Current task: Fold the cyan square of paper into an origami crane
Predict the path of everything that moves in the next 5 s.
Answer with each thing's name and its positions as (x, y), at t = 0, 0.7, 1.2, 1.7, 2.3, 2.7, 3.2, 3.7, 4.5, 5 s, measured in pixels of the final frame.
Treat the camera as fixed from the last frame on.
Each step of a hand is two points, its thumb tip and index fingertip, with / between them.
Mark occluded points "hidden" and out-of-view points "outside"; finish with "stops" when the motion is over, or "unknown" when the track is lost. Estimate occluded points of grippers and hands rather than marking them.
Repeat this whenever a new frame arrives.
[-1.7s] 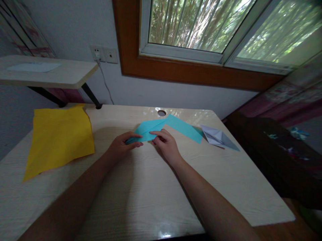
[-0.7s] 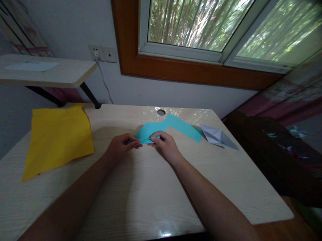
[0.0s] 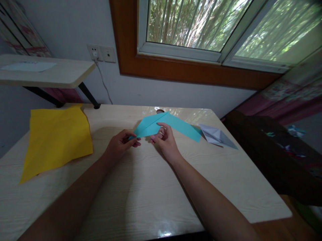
folded cyan origami paper: (148, 126) (148, 126) (150, 126) (149, 130) (148, 131) (147, 133) (147, 132) (149, 134) (149, 138) (150, 142)
left hand: (139, 140)/(135, 137) (139, 140)/(136, 140) (140, 141)/(136, 139) (139, 142)/(139, 138) (140, 144)/(140, 139) (140, 146)/(141, 141) (139, 145)/(140, 140) (138, 142)/(141, 140) (141, 146)/(142, 142) (141, 149)/(142, 149)
right hand: (152, 137)/(157, 126) (151, 137)/(150, 131) (157, 131)/(155, 131) (158, 130)/(160, 131) (153, 141)/(153, 130) (154, 140)/(152, 134) (154, 142)/(153, 134) (160, 136)/(155, 135) (160, 139)/(156, 138) (158, 142)/(154, 140)

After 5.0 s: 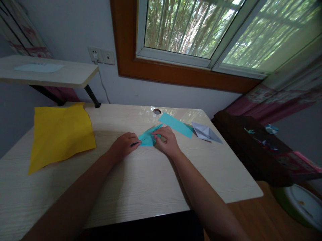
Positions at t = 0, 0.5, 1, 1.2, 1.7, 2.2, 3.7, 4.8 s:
folded cyan origami paper: (148, 137) (148, 139) (151, 144) (151, 144) (150, 143) (151, 143) (150, 143) (153, 145)
left hand: (140, 144)/(141, 144) (142, 146)/(143, 146) (145, 158)/(149, 158) (144, 159)/(152, 157) (143, 154)/(143, 155) (145, 159)/(144, 159) (142, 153)/(141, 155) (145, 162)/(153, 159)
right hand: (155, 136)/(152, 135) (152, 144)/(149, 143) (155, 150)/(154, 149) (156, 150)/(154, 149) (153, 150)/(152, 150) (153, 145)/(154, 146) (152, 145)/(154, 145) (153, 143)/(156, 143)

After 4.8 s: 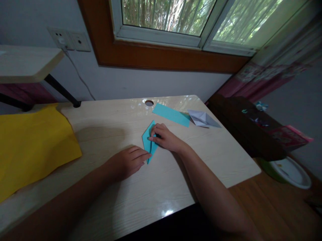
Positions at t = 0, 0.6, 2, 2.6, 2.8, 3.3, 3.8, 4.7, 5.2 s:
folded cyan origami paper: (149, 141) (150, 141) (145, 137) (144, 136) (144, 136) (145, 136) (144, 136) (148, 139) (150, 138)
left hand: (143, 162)/(152, 157) (145, 164)/(153, 161) (138, 151)/(137, 153) (138, 149)/(139, 150) (139, 150)/(139, 152) (138, 150)/(143, 147) (139, 151)/(141, 151) (140, 159)/(148, 158) (139, 160)/(148, 158)
right hand: (149, 139)/(152, 139) (149, 140)/(152, 140) (147, 143)/(149, 142) (143, 144)/(144, 143) (143, 144)/(146, 143) (142, 143)/(146, 141) (142, 143)/(146, 141) (146, 146)/(149, 143) (154, 139)/(156, 137)

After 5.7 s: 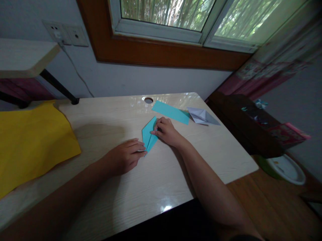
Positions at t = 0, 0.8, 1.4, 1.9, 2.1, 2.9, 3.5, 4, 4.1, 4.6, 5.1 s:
right hand: (151, 133)/(154, 131) (150, 135)/(155, 135) (151, 133)/(156, 134) (152, 133)/(157, 134) (152, 133)/(157, 132) (157, 127)/(160, 127) (150, 128)/(155, 128) (153, 123)/(151, 123) (150, 131)/(150, 130) (151, 137)/(153, 137) (152, 135)/(152, 137)

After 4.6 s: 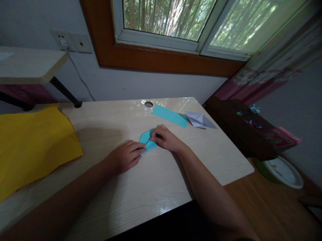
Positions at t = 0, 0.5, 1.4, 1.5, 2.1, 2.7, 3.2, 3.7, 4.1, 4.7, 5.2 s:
folded cyan origami paper: (147, 141) (147, 141) (146, 141) (146, 140) (145, 136) (144, 136) (145, 136) (143, 133) (143, 134) (144, 134) (145, 131)
left hand: (141, 156)/(148, 152) (140, 156)/(149, 151) (142, 156)/(149, 152) (142, 156)/(148, 152) (142, 156)/(146, 148) (142, 155)/(145, 148) (142, 156)/(146, 149) (142, 154)/(146, 144) (141, 153)/(144, 151) stops
right hand: (151, 139)/(153, 140) (152, 138)/(152, 140) (151, 137)/(151, 139) (150, 136)/(151, 138) (148, 140)/(153, 134) (148, 137)/(151, 136) (152, 131)/(155, 131) (145, 137)/(150, 135) (146, 135)/(150, 135) (150, 129)/(153, 130) (146, 134)/(150, 133)

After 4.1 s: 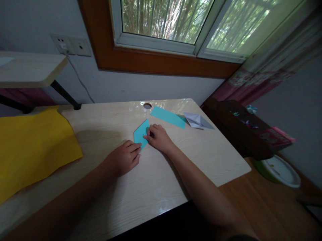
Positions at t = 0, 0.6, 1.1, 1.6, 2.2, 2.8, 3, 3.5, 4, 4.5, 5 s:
folded cyan origami paper: (141, 135) (143, 135) (143, 133) (144, 132) (140, 137) (140, 143) stops
left hand: (140, 154)/(143, 152) (136, 154)/(144, 152) (137, 154)/(144, 151) (137, 155)/(143, 155) (129, 143)/(137, 139) (135, 149)/(138, 147) (134, 148)/(137, 146) (135, 148)/(138, 146) (135, 147)/(138, 145) (134, 146)/(136, 144) (135, 149)/(138, 145)
right hand: (145, 136)/(148, 136) (149, 131)/(152, 131) (144, 135)/(149, 134) (144, 135)/(149, 133) (143, 140)/(141, 135) (144, 144)/(140, 142) (143, 147)/(141, 146) (143, 147)/(141, 148) (141, 147)/(141, 147) (140, 144)/(143, 144) (142, 144)/(143, 143)

